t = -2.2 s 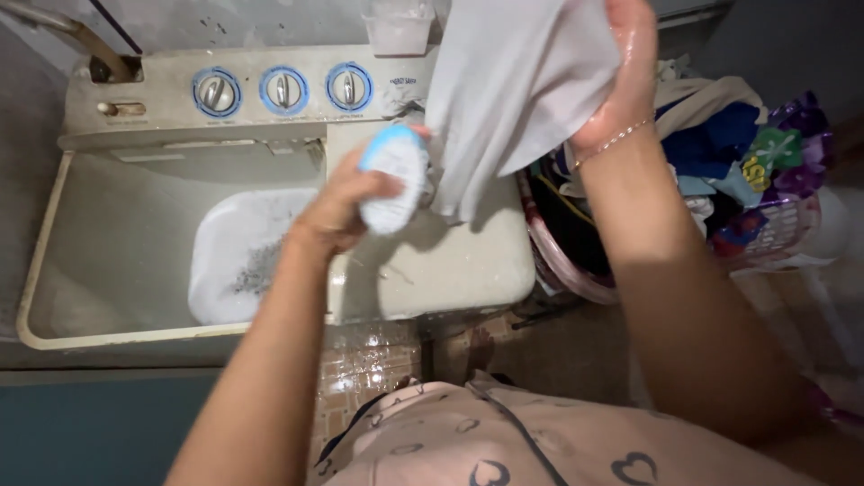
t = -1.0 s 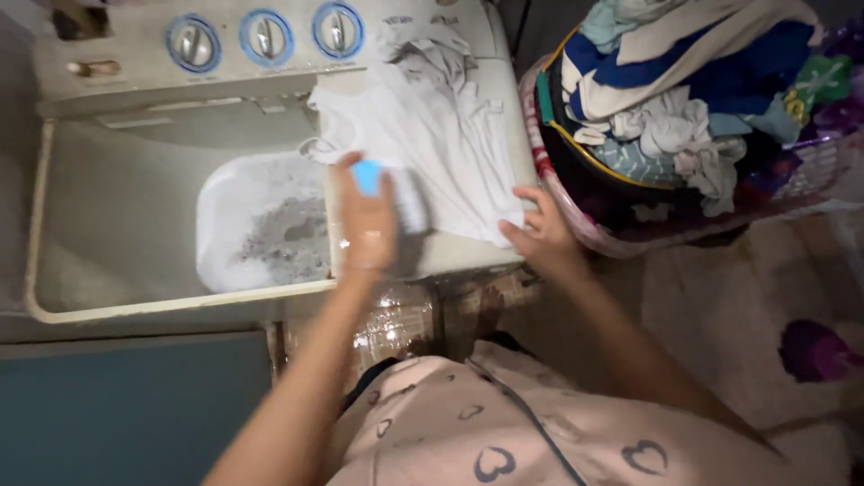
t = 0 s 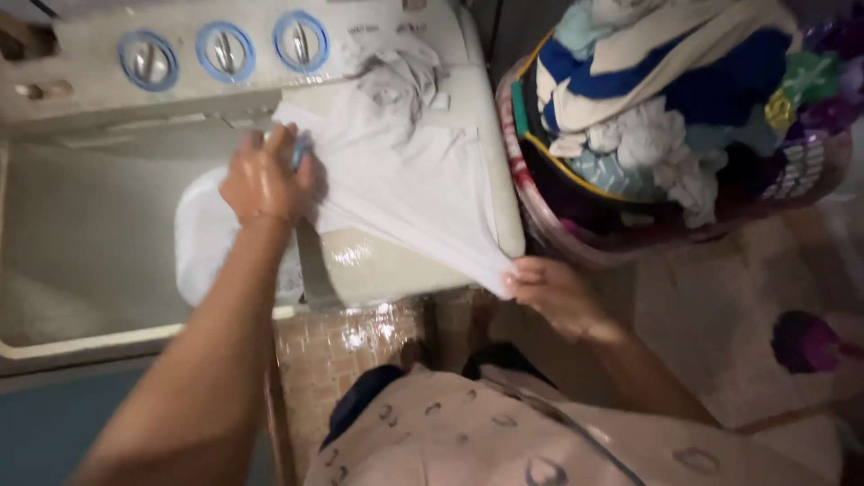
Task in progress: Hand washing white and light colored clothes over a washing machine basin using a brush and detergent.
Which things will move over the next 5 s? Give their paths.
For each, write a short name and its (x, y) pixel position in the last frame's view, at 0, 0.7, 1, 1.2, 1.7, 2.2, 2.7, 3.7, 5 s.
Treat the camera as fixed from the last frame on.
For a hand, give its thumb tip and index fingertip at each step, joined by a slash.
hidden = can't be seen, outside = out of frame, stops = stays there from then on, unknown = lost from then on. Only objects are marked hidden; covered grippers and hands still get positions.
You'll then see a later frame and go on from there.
blue scrub brush with white bristles: (297, 159) (312, 160) (406, 200) (355, 161) (448, 195) (318, 145) (277, 147) (433, 199) (370, 124)
white sleeveless undershirt: (398, 186) (396, 180) (382, 179) (401, 195) (404, 194) (420, 208) (411, 149) (391, 161) (437, 204)
left hand: (333, 166)/(323, 141) (325, 158)/(304, 129) (413, 207)/(396, 190) (385, 169)/(361, 146) (354, 149)/(351, 137) (324, 145)/(316, 122) (305, 173)/(312, 150) (449, 202)/(424, 172) (383, 136)/(376, 109)
right hand: (511, 282)/(504, 275) (492, 182)/(449, 200) (485, 245)/(470, 248) (490, 244)/(475, 244) (507, 232)/(487, 230) (515, 248)/(499, 224) (470, 88)/(446, 88) (477, 209)/(478, 207) (536, 243)/(535, 243)

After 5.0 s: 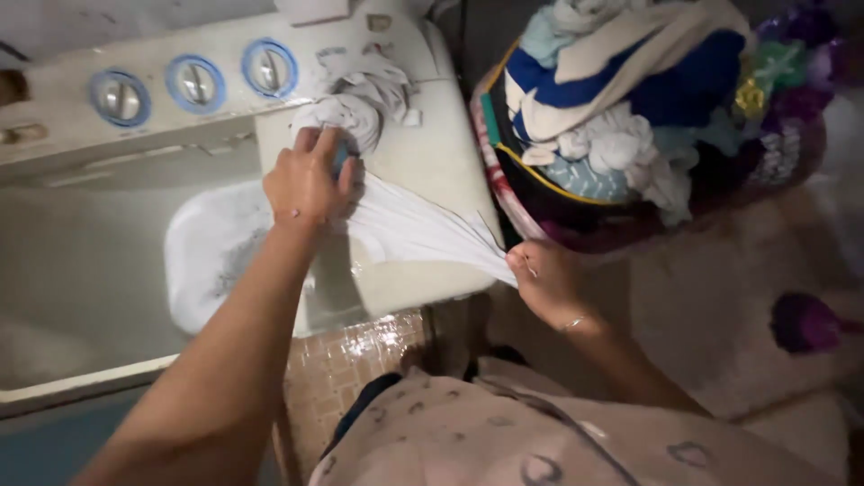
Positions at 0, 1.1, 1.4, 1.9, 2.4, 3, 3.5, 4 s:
blue scrub brush with white bristles: (336, 157) (324, 178) (319, 187) (319, 187) (319, 187) (319, 187) (308, 208) (305, 217)
white sleeveless undershirt: (412, 227) (323, 196) (342, 155) (467, 78) outside (612, 2) stops
white camisole with straps: (348, 115) (348, 115) (348, 115) (348, 115) (344, 92) (352, 105) (383, 150) (398, 166)
left hand: (353, 165)/(344, 140) (356, 203)/(362, 182) (380, 177)/(372, 176) (441, 170)/(405, 96) (318, 116)/(301, 87) (334, 150)/(306, 100) (325, 202)/(310, 171) (388, 224)/(392, 216)
right hand: (510, 258)/(510, 258) (303, 154)/(305, 142) (331, 139)/(349, 149) (466, 26)/(496, 35) (599, 20)/outside (387, 55)/(376, 52) (401, 51)/(385, 77) (453, 48)/(426, 64)

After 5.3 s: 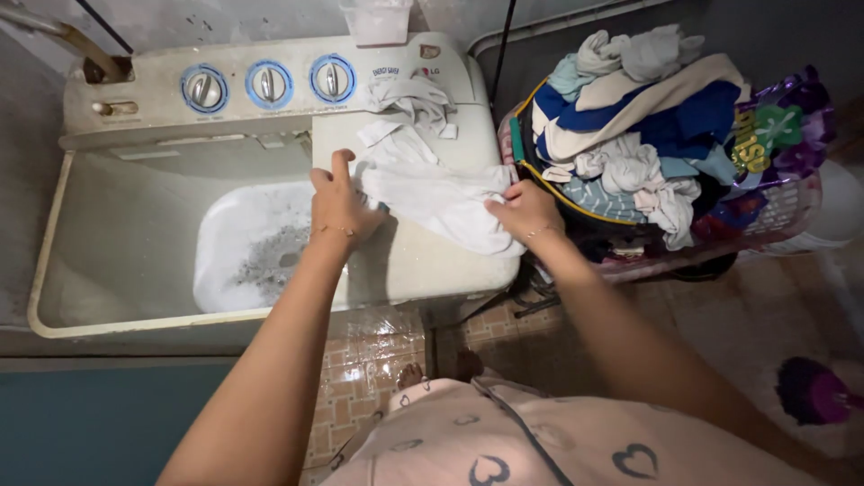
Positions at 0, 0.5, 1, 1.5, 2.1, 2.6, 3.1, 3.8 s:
blue scrub brush with white bristles: (359, 205) (350, 227) (325, 146) (310, 237) (382, 194) stops
white camisole with straps: (439, 197) (428, 182) (457, 147) (428, 209) (440, 217) stops
clear plastic soap container: (378, 20) (378, 20) (378, 20) (378, 20) (378, 20) (377, 6) (369, 117) (394, 159)
left hand: (385, 214)/(350, 155) (366, 251)/(326, 212) (294, 131)/(342, 121) (316, 231)/(319, 219) (390, 182)/(371, 177) (355, 132)/(342, 122) (312, 95)/(328, 95) (388, 185)/(365, 134)
right hand: (488, 205)/(508, 200) (522, 183)/(494, 190) (518, 89)/(486, 99) (496, 263)/(511, 236) (434, 91)/(439, 71) (401, 25)/(409, 25) (407, 132)/(416, 121) (446, 225)/(458, 184)

